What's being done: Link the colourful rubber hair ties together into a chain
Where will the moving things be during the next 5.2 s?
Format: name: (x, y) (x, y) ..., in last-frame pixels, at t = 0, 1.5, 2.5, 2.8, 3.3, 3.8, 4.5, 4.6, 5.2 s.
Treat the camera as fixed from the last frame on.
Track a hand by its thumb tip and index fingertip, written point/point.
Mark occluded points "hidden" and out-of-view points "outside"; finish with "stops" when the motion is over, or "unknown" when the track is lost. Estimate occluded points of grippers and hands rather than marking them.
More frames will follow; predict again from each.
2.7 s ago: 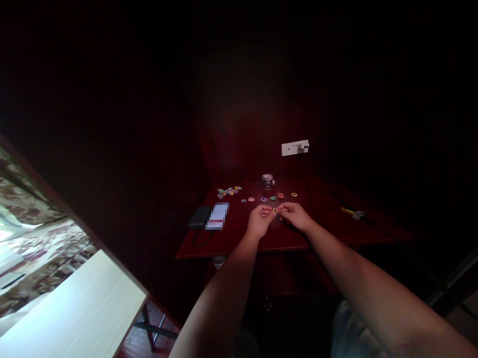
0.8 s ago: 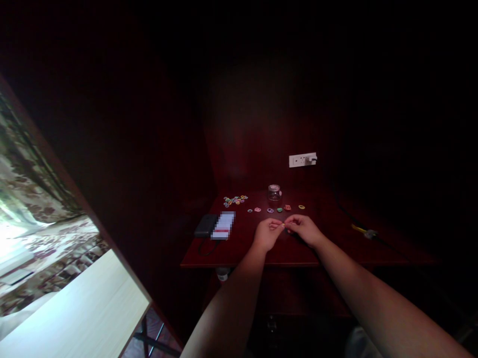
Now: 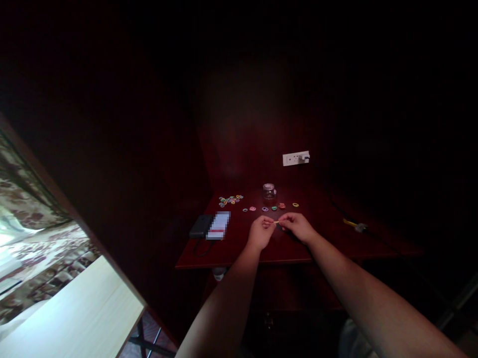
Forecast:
yellow hair tie: (277, 222) (295, 203) stops
yellow hair tie: hidden hidden hidden hidden hidden (267, 210) (275, 216) stops
left hand: (276, 224)/(275, 222) (282, 232)/(273, 222) (240, 205)/(239, 201) (235, 206)/(233, 206) (234, 198)/(230, 201) (268, 212)/(266, 210) (274, 218)/(275, 218) stops
right hand: (279, 222)/(280, 222) (299, 202)/(299, 200) (273, 201)/(272, 203) (266, 214)/(269, 218) (267, 213)/(270, 218) (270, 214)/(268, 212) (275, 217)/(274, 218) stops

